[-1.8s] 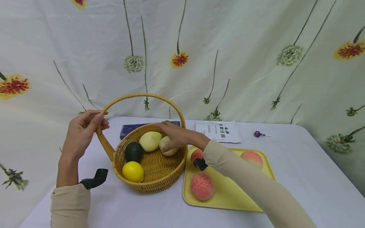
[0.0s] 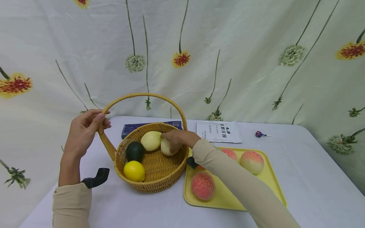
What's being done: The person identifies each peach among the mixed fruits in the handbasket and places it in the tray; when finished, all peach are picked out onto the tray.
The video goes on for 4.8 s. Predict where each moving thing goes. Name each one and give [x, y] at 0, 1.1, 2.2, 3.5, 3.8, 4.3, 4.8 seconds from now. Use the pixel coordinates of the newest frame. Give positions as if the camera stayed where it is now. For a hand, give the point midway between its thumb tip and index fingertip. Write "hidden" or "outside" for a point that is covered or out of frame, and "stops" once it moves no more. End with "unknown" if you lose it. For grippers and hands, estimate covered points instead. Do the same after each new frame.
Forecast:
pink and cream peach: [170, 146] [168, 151] [169, 149] [180, 152] [186, 154] [193, 159] [201, 162]
right hand: [158, 145] [158, 150] [158, 147] [171, 149] [177, 151] [185, 157] [193, 159]

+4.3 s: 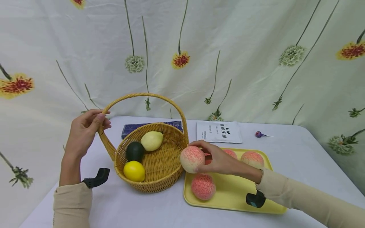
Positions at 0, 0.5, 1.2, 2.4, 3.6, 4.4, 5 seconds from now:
pink and cream peach: [192, 160] [201, 162] [209, 161] [226, 170] [228, 180] [232, 184] [232, 186]
right hand: [184, 157] [193, 159] [200, 157] [216, 166] [219, 176] [222, 180] [222, 181]

